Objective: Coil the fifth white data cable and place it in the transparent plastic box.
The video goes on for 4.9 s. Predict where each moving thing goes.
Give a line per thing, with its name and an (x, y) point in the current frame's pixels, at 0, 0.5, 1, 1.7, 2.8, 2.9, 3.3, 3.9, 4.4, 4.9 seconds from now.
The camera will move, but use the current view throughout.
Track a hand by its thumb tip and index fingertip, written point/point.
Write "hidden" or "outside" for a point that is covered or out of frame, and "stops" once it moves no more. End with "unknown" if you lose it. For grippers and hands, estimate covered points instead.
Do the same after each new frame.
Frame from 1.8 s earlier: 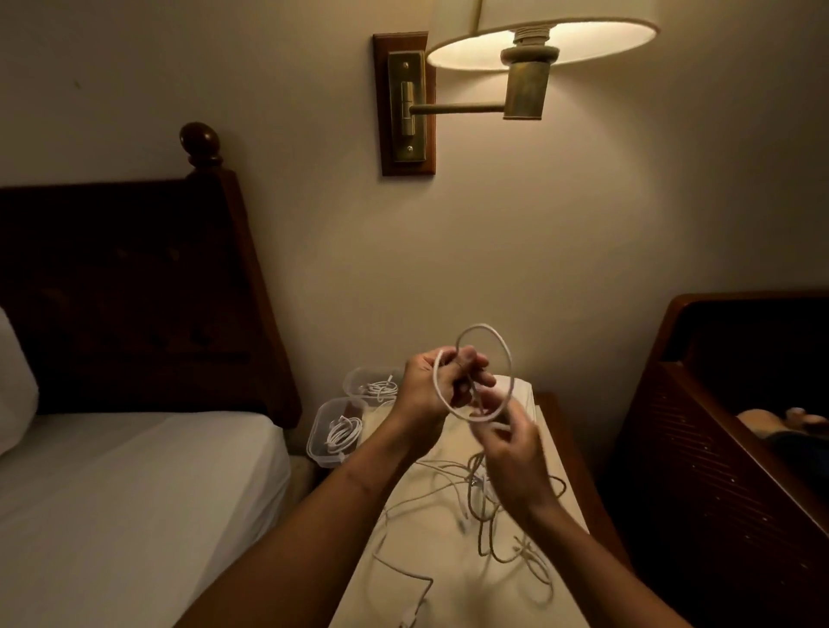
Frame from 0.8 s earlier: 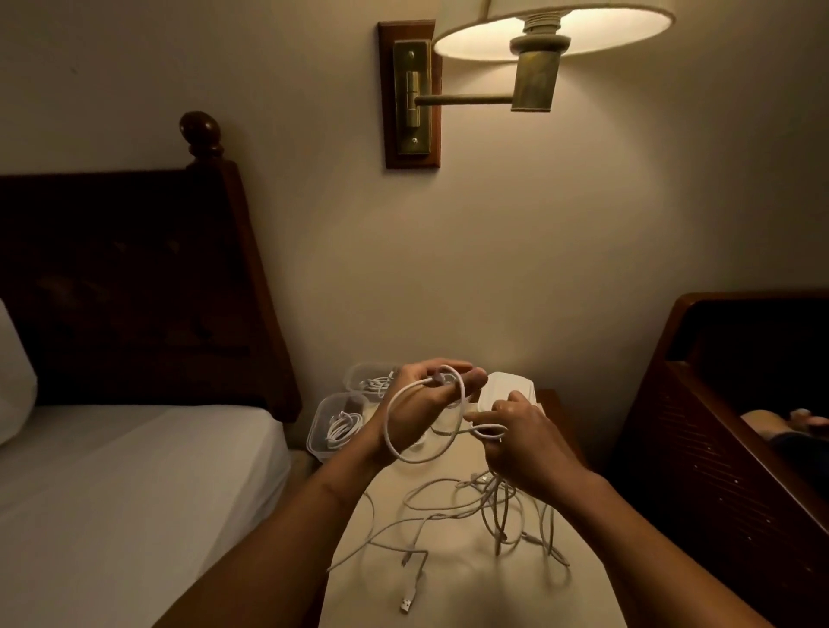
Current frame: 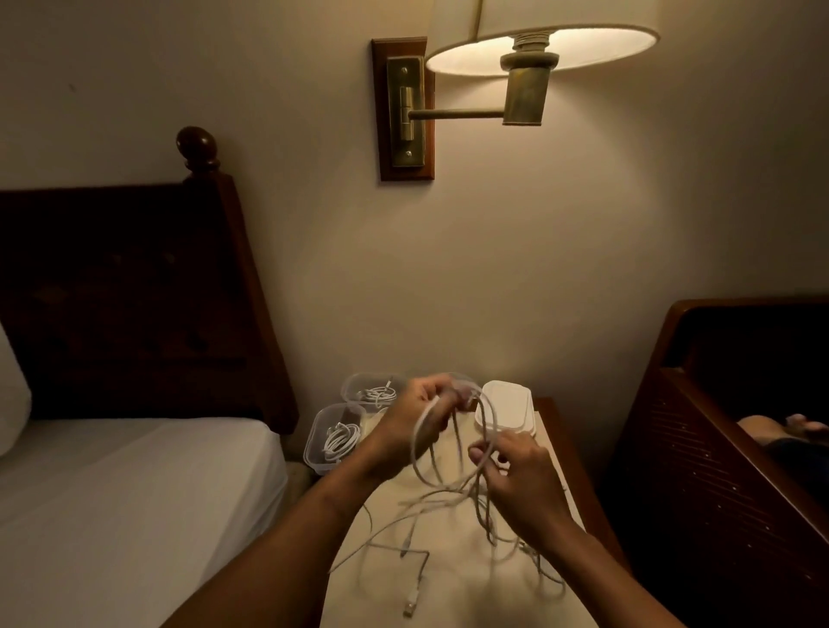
white data cable: (460, 447) (432, 416) (444, 440) (428, 449) (422, 447) (418, 445) (428, 449) (407, 432) (434, 457) (469, 462)
left hand: (470, 386)/(468, 412) (436, 363)/(418, 403) (466, 404)/(473, 408) (439, 410)/(452, 415) (432, 399)/(439, 411) (425, 393)/(434, 405) (431, 408)/(442, 415) (411, 385)/(429, 384) (412, 527)/(437, 463) (446, 530)/(471, 432)
right hand: (474, 452)/(472, 457) (502, 434)/(494, 435) (487, 429)/(472, 425) (491, 443)/(492, 405) (475, 443)/(469, 436) (468, 451)/(465, 439) (453, 487)/(457, 485) (463, 425)/(450, 424) (533, 376)/(522, 374) (528, 367)/(520, 368)

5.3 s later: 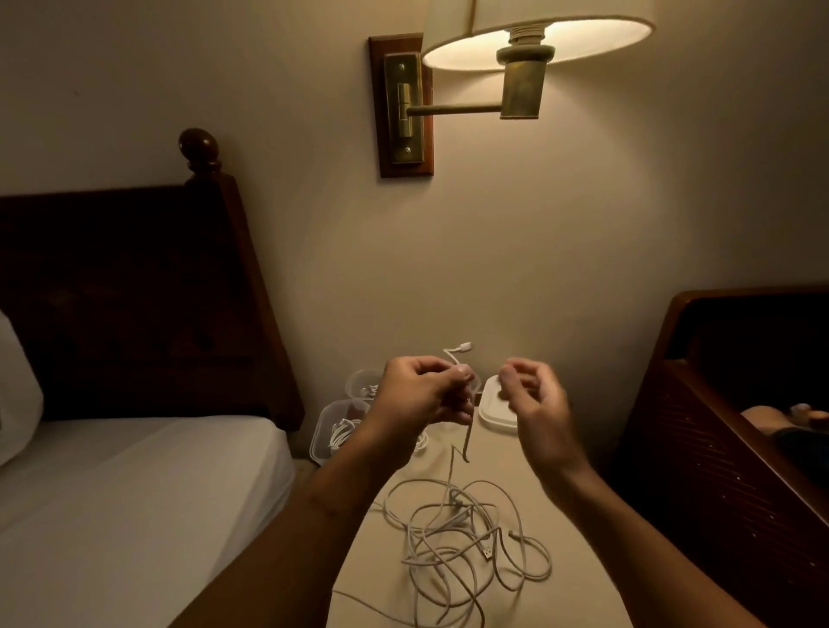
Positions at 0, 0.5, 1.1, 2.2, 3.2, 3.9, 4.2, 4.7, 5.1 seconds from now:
white data cable: (466, 434) (459, 400) (445, 431) (416, 401) (456, 430) (459, 445) (453, 444) (441, 405) (454, 450)
left hand: (463, 371)/(466, 385) (441, 321)/(437, 349) (469, 355)/(506, 399) (429, 354)/(437, 322) (477, 379)/(514, 432) (473, 417)/(475, 460) (473, 395)/(491, 469) (446, 342)/(483, 367) (480, 391)/(475, 449)
right hand: (506, 368)/(497, 364) (469, 399)/(461, 402) (456, 381)/(455, 387) (456, 438)/(461, 439) (476, 391)/(459, 397) (453, 449)/(459, 443) (475, 398)/(475, 393) (448, 445)/(438, 443) (448, 451)/(453, 453)

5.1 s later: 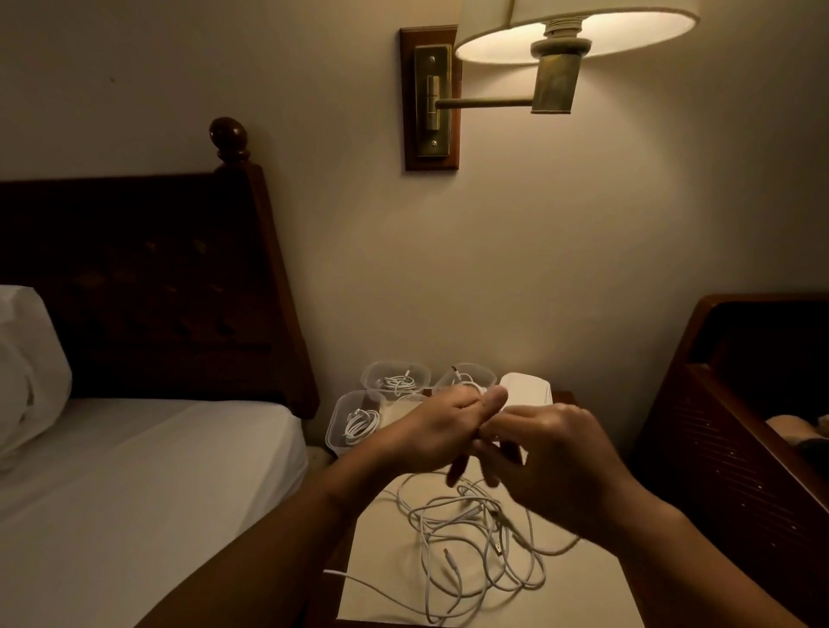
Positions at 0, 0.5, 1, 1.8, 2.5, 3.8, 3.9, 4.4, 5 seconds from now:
white data cable: (477, 443) (472, 425) (462, 407) (455, 440) (482, 429) (491, 425) (492, 425) (487, 420) (483, 426)
left hand: (504, 385)/(497, 443) (487, 392)/(468, 454) (459, 343)/(501, 383) (479, 375)/(487, 472) (487, 378)/(498, 421) (483, 387)/(492, 414) (482, 389)/(491, 415) (475, 382)/(481, 411) (485, 377)/(487, 411)
right hand: (471, 443)/(475, 445) (497, 392)/(485, 388) (446, 480)/(436, 462) (486, 397)/(477, 402) (509, 395)/(493, 398) (503, 392)/(490, 381) (500, 397)/(487, 391) (474, 438)/(481, 399) (494, 409)/(494, 408)

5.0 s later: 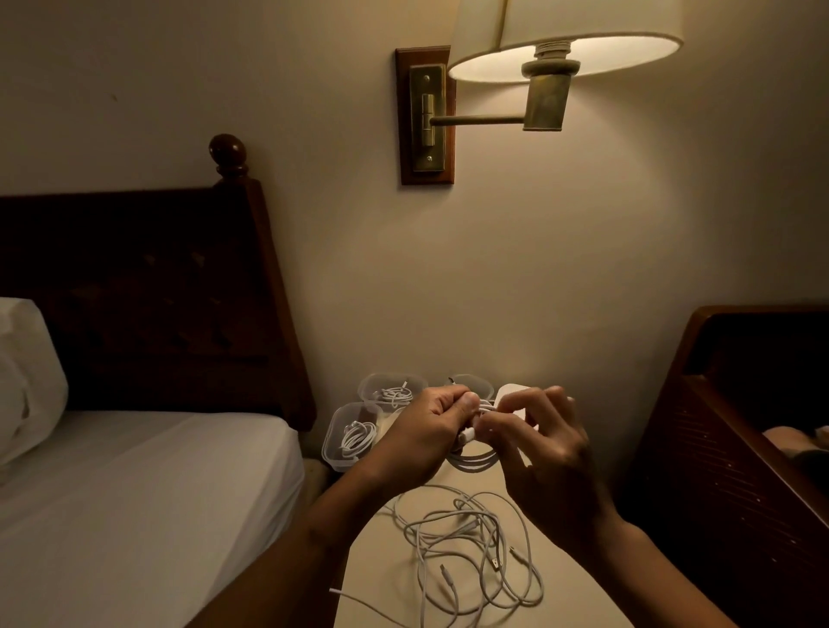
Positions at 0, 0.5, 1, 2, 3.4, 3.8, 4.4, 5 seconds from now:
white data cable: (477, 440) (496, 436) (480, 427) (485, 435) (469, 444) (462, 451) (481, 437) (480, 433)
left hand: (478, 390)/(481, 424) (486, 388)/(483, 421) (482, 383)/(479, 415) (443, 406)/(447, 423) (472, 422)/(475, 428) (450, 432)/(463, 429) (453, 417)/(475, 441) (463, 416)/(471, 439)
right hand: (488, 423)/(487, 422) (519, 393)/(549, 376) (502, 410)/(486, 399) (498, 410)/(499, 417) (478, 411)/(462, 414) (479, 423)/(453, 422) (492, 421)/(472, 409) (498, 425)/(501, 417)

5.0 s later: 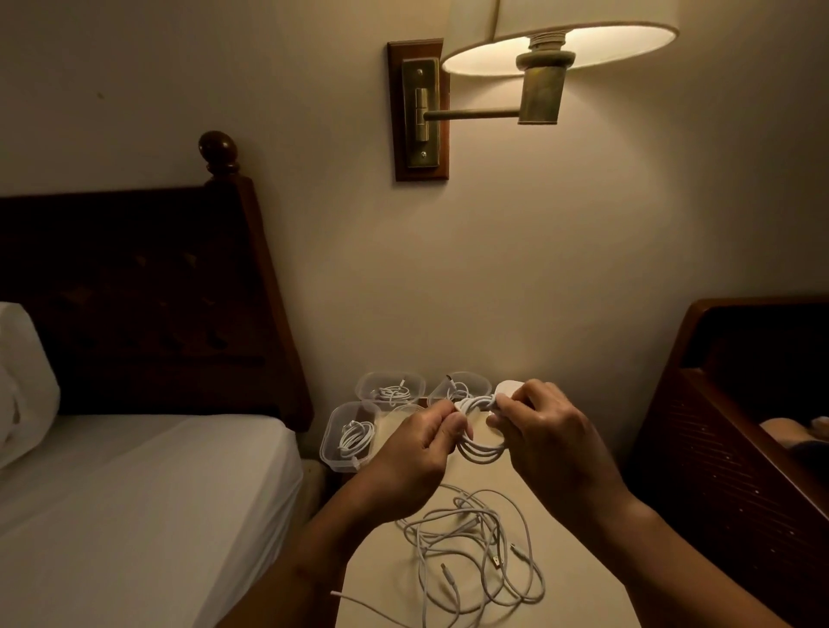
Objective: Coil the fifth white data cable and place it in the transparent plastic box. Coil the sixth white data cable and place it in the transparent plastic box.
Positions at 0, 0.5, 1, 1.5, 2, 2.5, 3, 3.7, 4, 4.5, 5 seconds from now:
white data cable: (479, 431) (475, 445) (466, 474) (485, 465) (483, 457) (461, 433) (433, 410) (407, 426) (399, 423) (402, 422) (423, 444)
white data cable: (474, 544) (474, 544) (474, 544) (474, 544) (474, 544) (474, 544) (474, 544) (474, 544) (474, 544) (474, 544) (470, 524)
left hand: (463, 414)/(471, 437) (458, 429)/(468, 444) (422, 451)/(437, 461) (425, 450)/(445, 455) (421, 444)/(442, 445) (425, 431)/(431, 430) (409, 504)/(403, 479) (414, 514)/(405, 480) (414, 514)/(406, 480) (414, 515)/(405, 482) (431, 463)/(437, 446)
right hand: (498, 423)/(501, 414) (504, 427)/(506, 427) (511, 464)/(509, 462) (522, 445)/(519, 432) (508, 442)/(498, 440) (480, 426)/(471, 421) (454, 411)/(448, 416) (437, 439)/(435, 429) (414, 427)/(425, 436) (418, 434)/(429, 430) (489, 473)/(480, 485)

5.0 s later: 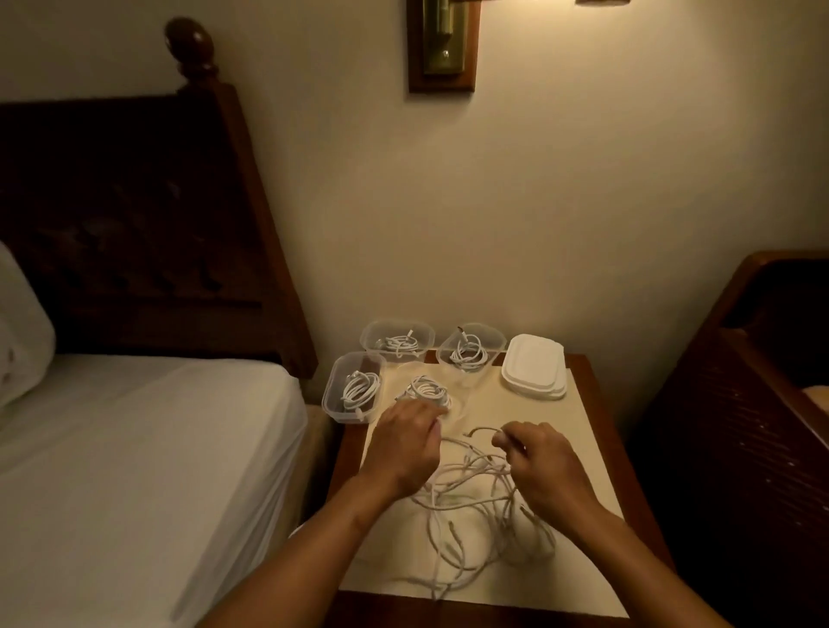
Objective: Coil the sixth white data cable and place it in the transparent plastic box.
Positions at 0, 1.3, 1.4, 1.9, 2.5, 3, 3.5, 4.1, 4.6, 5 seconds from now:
white data cable: (479, 486) (473, 320) (439, 297) (488, 375) (475, 367) (472, 374) (473, 449) (502, 433) (466, 410) (455, 419)
left hand: (440, 421)/(447, 403) (453, 247)/(470, 262) (411, 219)/(419, 230) (494, 352)/(495, 380) (465, 383)/(459, 398) (472, 370)/(476, 398) (478, 448)/(476, 465) (502, 377)/(524, 445) (479, 352)/(537, 449) (475, 344)/(529, 362)
right hand: (504, 436)/(493, 448) (500, 406)/(495, 429) (509, 423)/(505, 446) (506, 375)/(497, 390) (533, 358)/(517, 374) (537, 354)/(534, 353) (522, 447)/(508, 436) (530, 403)/(522, 412) (512, 382)/(489, 379) (467, 434)/(459, 464)

